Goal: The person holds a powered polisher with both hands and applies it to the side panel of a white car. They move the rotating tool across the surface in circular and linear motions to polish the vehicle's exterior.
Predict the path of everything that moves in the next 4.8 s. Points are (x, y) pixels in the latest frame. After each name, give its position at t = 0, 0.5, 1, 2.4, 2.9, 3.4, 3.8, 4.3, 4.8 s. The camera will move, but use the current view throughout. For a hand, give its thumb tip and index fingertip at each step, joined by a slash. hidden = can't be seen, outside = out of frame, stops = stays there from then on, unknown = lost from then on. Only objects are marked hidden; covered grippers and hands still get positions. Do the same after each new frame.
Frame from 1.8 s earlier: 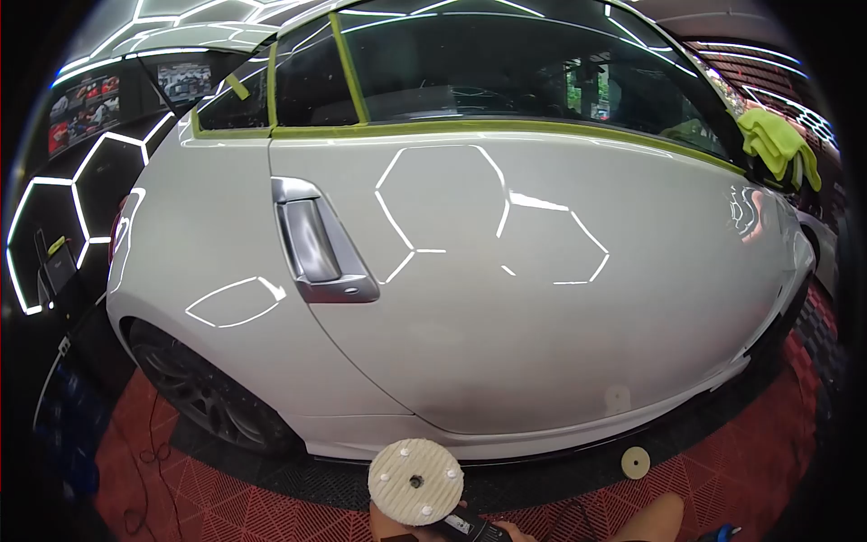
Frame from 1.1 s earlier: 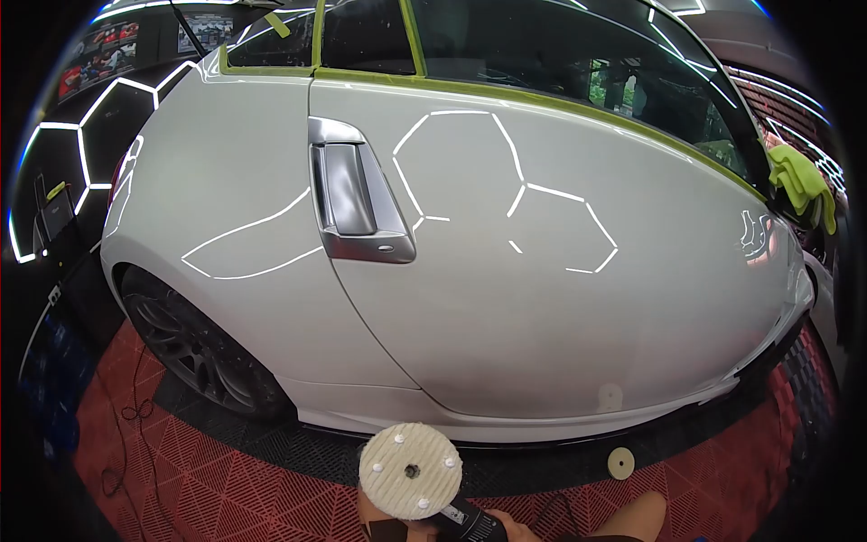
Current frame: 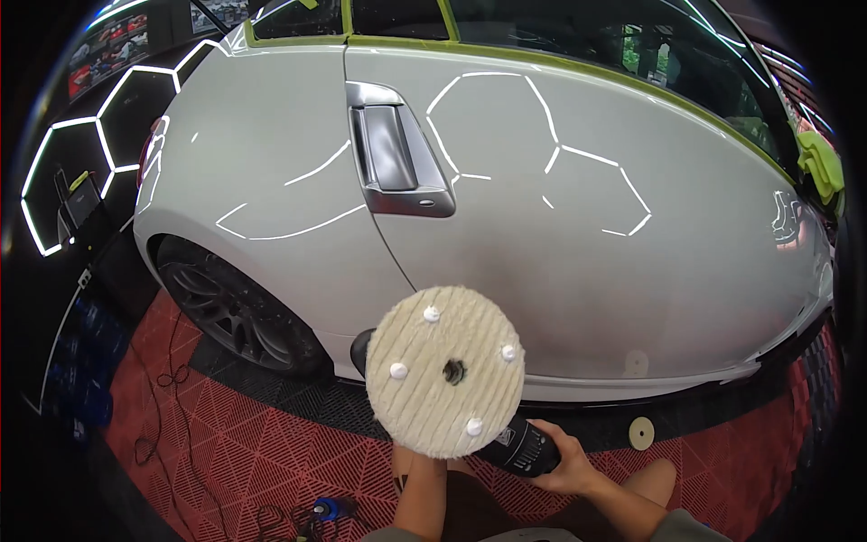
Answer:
black Rupes polisher: (467, 413) (398, 340) (454, 159) (652, 192) (708, 222) (746, 240) (760, 244) (773, 250) (774, 259)
left hand: (378, 411)/(400, 366) (288, 300)/(314, 221) (371, 69)/(337, 39) (646, 91)/(613, 33) (732, 131)/(699, 65) (776, 174)/(759, 118) (788, 187)/(778, 140) (793, 202)/(789, 162) (798, 212)/(795, 173)
right hand: (519, 477)/(527, 421) (499, 477)/(486, 399) (514, 358)/(516, 254) (660, 360)/(600, 334) (698, 361)/(661, 300) (727, 357)/(700, 298) (738, 351)/(713, 296) (753, 346)/(730, 302) (751, 351)/(724, 309)

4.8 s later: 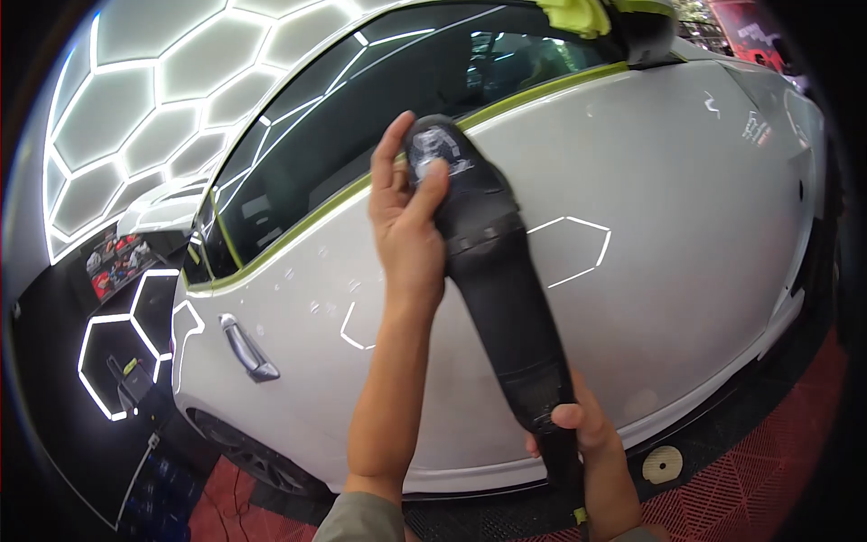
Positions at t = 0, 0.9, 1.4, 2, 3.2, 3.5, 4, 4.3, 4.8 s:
black Rupes polisher: (488, 264) (491, 377) (368, 402) (304, 401) (236, 345) (236, 347) (232, 348) stops
left hand: (446, 161)/(412, 118) (432, 321)/(410, 257) (303, 366)/(277, 323) (247, 379)/(238, 350) (201, 311)/(195, 296) stops
right hand: (555, 416)/(527, 361) (532, 493)/(515, 450) (432, 502)/(443, 443) (359, 491)/(381, 441) (275, 433)/(305, 389) (286, 445)/(303, 398) (273, 433)/(309, 396) (272, 436)/(299, 395) (264, 429)/(289, 389)

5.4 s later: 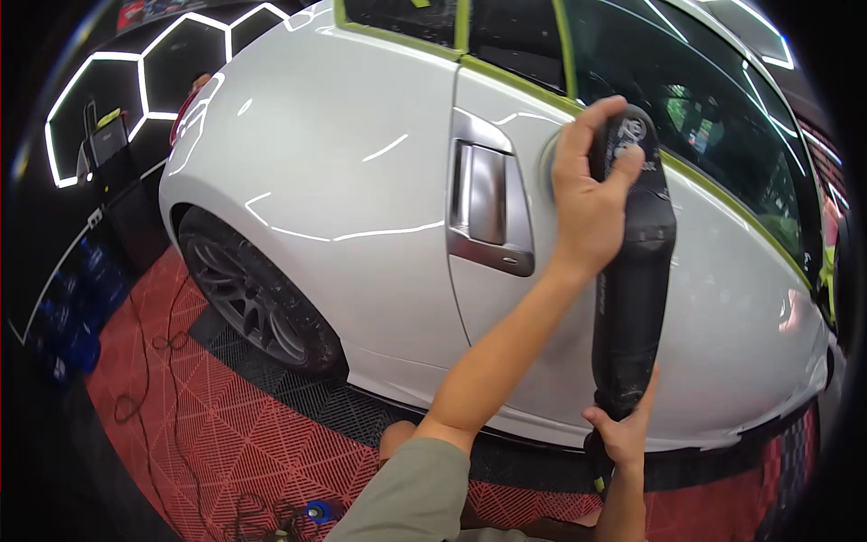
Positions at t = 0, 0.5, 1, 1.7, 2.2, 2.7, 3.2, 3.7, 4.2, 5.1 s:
black Rupes polisher: (637, 251) (610, 191) (691, 242) (771, 317) (783, 345) (735, 302) (635, 193) (573, 136) (524, 96) (674, 257)
left hand: (635, 151)/(615, 102) (580, 82)/(553, 43) (692, 147)/(682, 103) (796, 251)/(798, 223) (813, 292)/(817, 267) (764, 239)/(763, 200) (601, 81)/(580, 45) (509, 28)/(486, 5) (439, 5)/outside (663, 157)/(643, 112)
right hand: (584, 409)/(639, 351) (580, 366)/(636, 304) (626, 392)/(674, 337) (705, 416)/(736, 376) (719, 421)/(736, 401) (669, 427)/(701, 390) (622, 360)/(670, 297) (598, 313)/(634, 249) (577, 270)/(609, 198) (639, 398)/(692, 330)

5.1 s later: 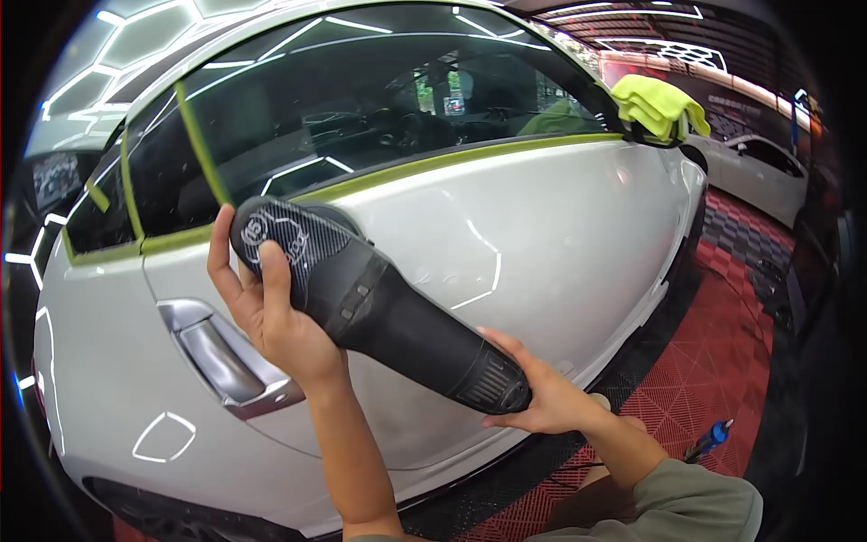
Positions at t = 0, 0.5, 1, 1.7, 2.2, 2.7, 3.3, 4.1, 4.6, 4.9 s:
black Rupes polisher: (373, 305) (548, 237) (622, 221) (408, 341) (368, 396) (550, 296) (596, 284) (363, 412) (522, 345) (595, 304)
left hand: (264, 240)/(229, 208) (518, 156)/(489, 121) (612, 153)/(599, 125) (327, 265)/(284, 221) (267, 343)/(224, 304) (531, 226)/(496, 185) (595, 221)/(573, 186) (271, 388)/(225, 344) (494, 297)/(454, 256) (599, 247)/(577, 211)
right hand: (484, 423)/(483, 325) (581, 364)/(586, 288) (619, 334)/(624, 302) (478, 456)/(489, 368) (466, 477)/(463, 397) (571, 404)/(582, 332) (592, 403)/(603, 343) (459, 490)/(454, 418) (553, 436)/(561, 367) (587, 408)/(598, 349)

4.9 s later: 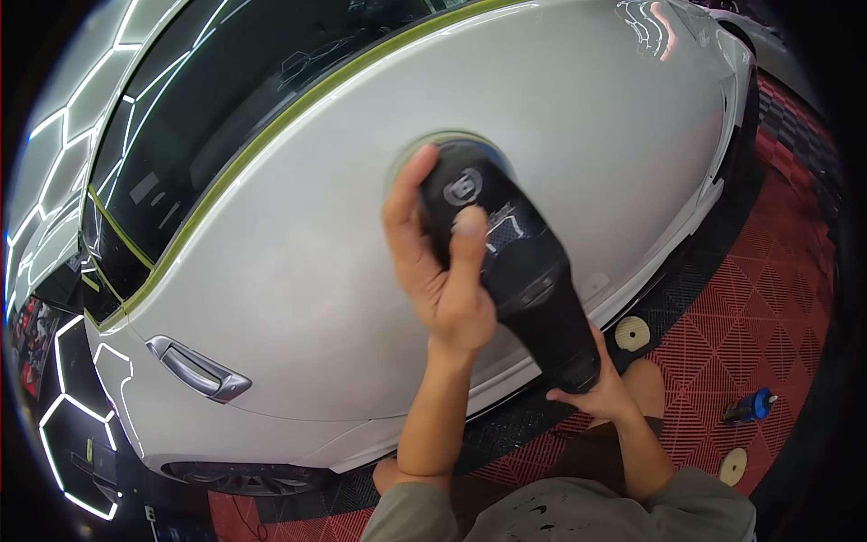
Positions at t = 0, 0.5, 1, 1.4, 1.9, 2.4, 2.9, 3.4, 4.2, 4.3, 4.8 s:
black Rupes polisher: (528, 278) (529, 304) (316, 423) (313, 428) (500, 321) (594, 274) (350, 425) (316, 451) (321, 452) (329, 447) (290, 417)
left hand: (464, 209)/(405, 151) (474, 294)/(446, 239) (242, 432)/(207, 409) (246, 443)/(216, 421) (464, 324)/(416, 280) (573, 286)/(551, 244) (286, 452)/(256, 438) (262, 473)/(244, 461) (264, 471)/(246, 456) (268, 467)/(250, 450) (216, 427)/(197, 403)
right hand: (547, 398)/(576, 316) (524, 419)/(554, 358) (417, 466)/(407, 412) (422, 464)/(406, 414) (529, 415)/(555, 343) (585, 394)/(605, 343) (477, 436)/(446, 390) (430, 453)/(381, 417) (438, 459)/(395, 419) (449, 458)/(409, 415) (427, 462)/(399, 398)

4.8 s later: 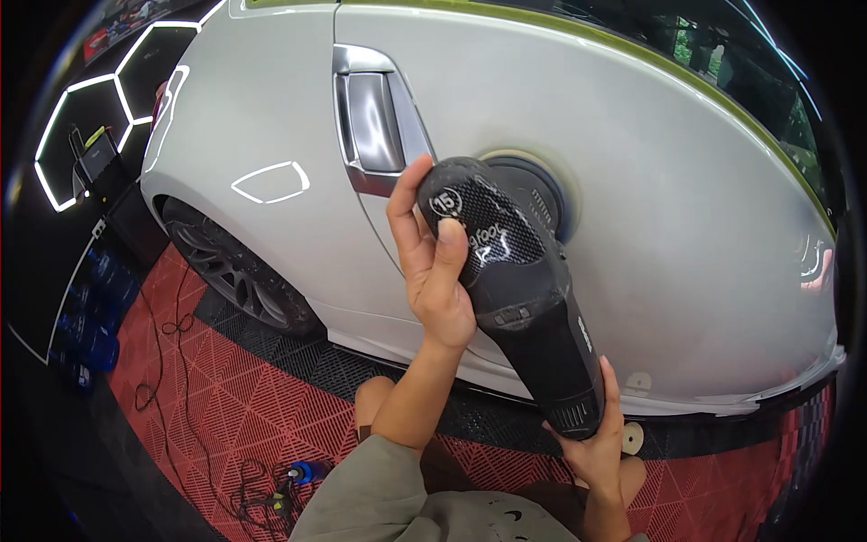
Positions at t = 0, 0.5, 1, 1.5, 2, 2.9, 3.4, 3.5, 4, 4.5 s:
black Rupes polisher: (522, 291) (495, 199) (526, 246) (484, 138) (394, 31) (633, 134) (779, 255) (793, 259) (812, 281) (723, 225)
left hand: (445, 220)/(411, 161) (419, 58)/(397, 13) (454, 128)/(432, 71) outside outside outside (798, 144)/(787, 96) unknown
right hand: (547, 426)/(603, 356) (512, 383)/(585, 297) (520, 419)/(581, 345) (507, 358)/(576, 278) (439, 254)/(514, 144) (605, 354)/(663, 248) (706, 394)/(754, 325) (720, 393)/(763, 327) (723, 396)/(763, 343) (621, 387)/(686, 319)

